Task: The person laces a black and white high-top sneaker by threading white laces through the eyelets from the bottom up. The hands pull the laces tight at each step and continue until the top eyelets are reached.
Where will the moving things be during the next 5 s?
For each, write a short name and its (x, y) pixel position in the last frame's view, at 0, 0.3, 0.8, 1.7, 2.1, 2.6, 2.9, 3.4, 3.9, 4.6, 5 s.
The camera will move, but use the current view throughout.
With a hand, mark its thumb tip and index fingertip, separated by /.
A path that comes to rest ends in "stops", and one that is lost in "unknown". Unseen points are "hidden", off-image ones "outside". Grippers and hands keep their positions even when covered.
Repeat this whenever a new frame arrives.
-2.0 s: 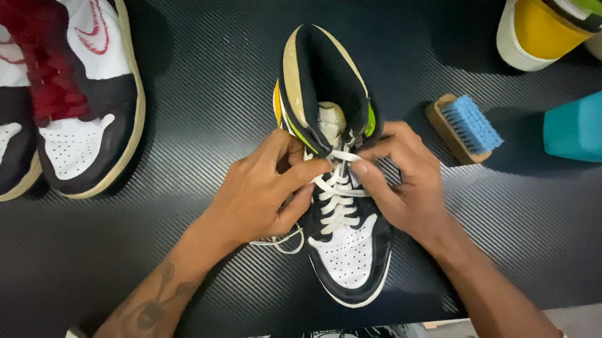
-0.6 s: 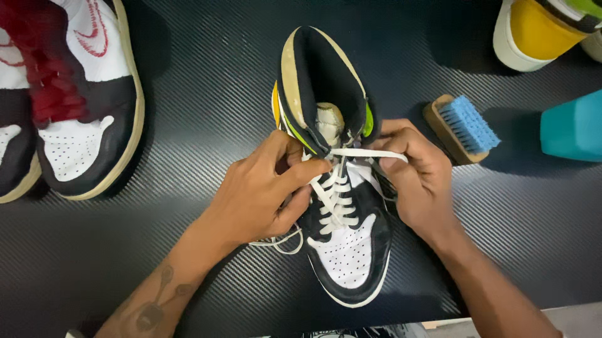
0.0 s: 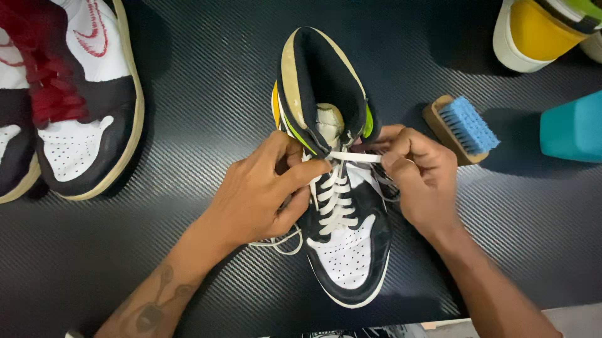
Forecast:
black and white high-top sneaker with green and yellow accents: (336, 169) (336, 169) (337, 169) (336, 168) (337, 168) (334, 168) (335, 168) (332, 168) (322, 160) stops
white shoelace: (336, 190) (336, 189) (337, 190) (337, 190) (337, 189) (335, 191) (335, 193) (331, 196) (321, 188) (318, 188) (316, 190)
left hand: (305, 180)/(323, 163) (307, 181)/(323, 164) (308, 183)/(324, 164) (310, 183)/(324, 163) (310, 185)/(324, 164) (307, 182)/(323, 163) (305, 186)/(328, 159) (293, 179)/(309, 165) (314, 172)/(315, 156) (306, 179)/(295, 187) (307, 179)/(310, 173)
right hand: (386, 155)/(385, 171) (360, 152)/(363, 161) (368, 158)/(368, 143) (382, 167)/(395, 182) (390, 140)/(389, 167) (405, 137)/(397, 149) (359, 175)/(342, 154) (375, 160)/(351, 156) (341, 189)/(357, 146) (345, 175)/(341, 151) (358, 165)/(332, 153)

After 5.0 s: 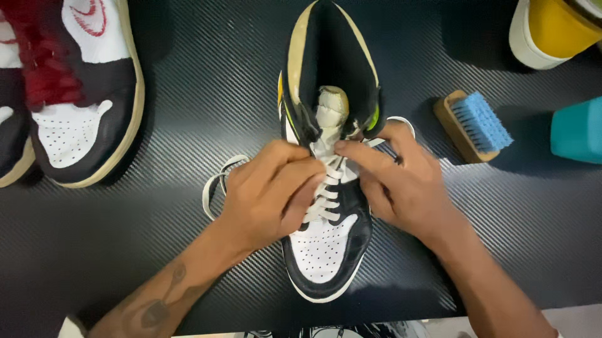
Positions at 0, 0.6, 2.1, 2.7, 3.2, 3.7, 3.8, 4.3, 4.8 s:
left hand: (317, 173)/(320, 167) (307, 173)/(313, 164) (264, 152)/(267, 154) (323, 169)/(320, 159) (327, 156)/(322, 148) (335, 165)/(329, 139) (329, 165)/(329, 152) (329, 162)/(326, 142) (328, 161)/(324, 140)
right hand: (368, 160)/(342, 147) (361, 163)/(344, 146) (361, 162)/(345, 146) (374, 160)/(346, 143) (375, 158)/(344, 141) (374, 157)/(344, 141) (377, 155)/(346, 140) (384, 155)/(345, 140) (385, 154)/(349, 137)

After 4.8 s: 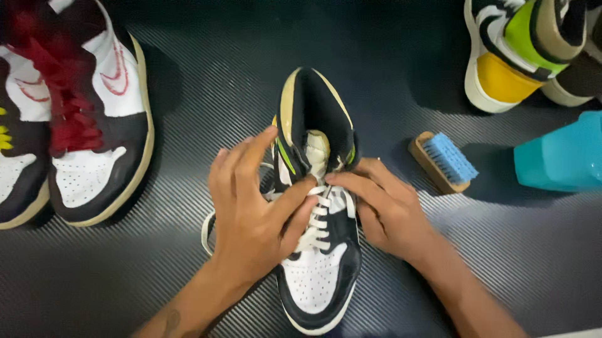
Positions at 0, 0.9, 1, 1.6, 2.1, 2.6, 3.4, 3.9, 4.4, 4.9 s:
white shoelace: (319, 213) (313, 215) (315, 214) (315, 213) (310, 216) (310, 217) (316, 215) (308, 215) (302, 214) (303, 219)
left hand: (312, 196)/(309, 179) (307, 200)/(309, 173) (309, 195)/(312, 185) (314, 198)/(311, 177) (299, 216)/(294, 186) (308, 195)/(310, 186) (309, 198)/(309, 187) (287, 195)/(288, 191) (241, 182)/(251, 191) (299, 206)/(289, 200)
right hand: (364, 190)/(331, 176) (349, 200)/(328, 179) (347, 198)/(327, 179) (351, 192)/(328, 177) (349, 194)/(328, 179) (347, 194)/(326, 179) (353, 193)/(328, 178) (353, 192)/(328, 178) (345, 199)/(327, 178) (322, 212)/(319, 195)

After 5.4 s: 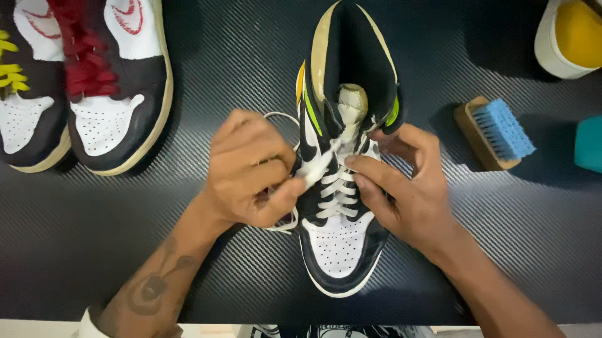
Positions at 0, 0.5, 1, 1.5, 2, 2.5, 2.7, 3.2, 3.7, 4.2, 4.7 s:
left hand: (301, 176)/(274, 187) (348, 225)/(310, 208) (334, 310)/(338, 218) (313, 155)/(336, 148) (311, 156)/(334, 151) (327, 173)/(328, 150) (328, 173)/(329, 152) (330, 173)/(329, 152) (329, 173)/(330, 151) (331, 173)/(338, 151) (328, 171)/(328, 155)
right hand: (362, 172)/(351, 158) (365, 171)/(355, 162) (354, 177)/(356, 166) (358, 172)/(359, 165) (351, 176)/(361, 165) (354, 184)/(369, 154) (366, 168)/(369, 162) (363, 166)/(369, 160) (389, 168)/(383, 146) (371, 169)/(382, 143) (403, 154)/(411, 138)

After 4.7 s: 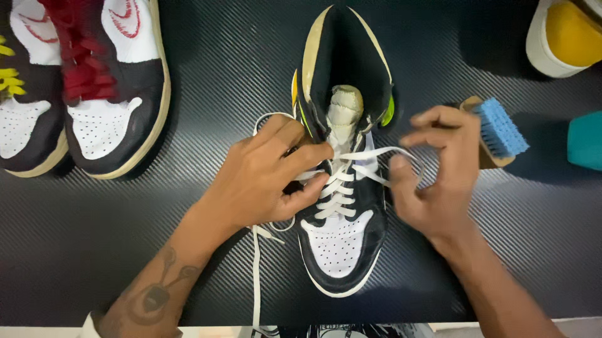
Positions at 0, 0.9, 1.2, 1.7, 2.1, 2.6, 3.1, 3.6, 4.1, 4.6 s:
right hand: (400, 152)/(407, 137) (418, 144)/(418, 144) (371, 169)/(378, 139) (363, 173)/(369, 149) (414, 141)/(416, 146) (398, 149)/(392, 142) (364, 166)/(362, 158) (365, 167)/(371, 170) (363, 168)/(380, 136) (360, 162)/(366, 147)

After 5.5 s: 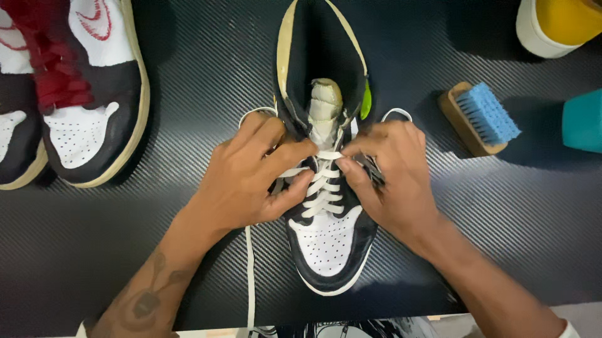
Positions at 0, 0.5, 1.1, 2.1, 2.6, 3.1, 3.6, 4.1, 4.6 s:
white shoelace: (324, 181) (323, 180) (324, 181) (323, 182) (323, 182) (324, 183) (326, 183) (328, 184) (337, 183)
left hand: (313, 169)/(311, 149) (312, 170)/(312, 147) (313, 169)/(311, 149) (313, 168)/(311, 148) (312, 171)/(312, 148) (316, 171)/(314, 149) (315, 173)/(313, 153) (314, 173)/(321, 159) (330, 175)/(322, 168)
right hand: (345, 161)/(348, 152) (355, 165)/(363, 137) (372, 158)/(377, 164) (350, 165)/(353, 167) (341, 165)/(345, 161) (356, 164)/(357, 171) (365, 159)/(366, 171) (378, 152)/(375, 131) (374, 150)/(352, 153)

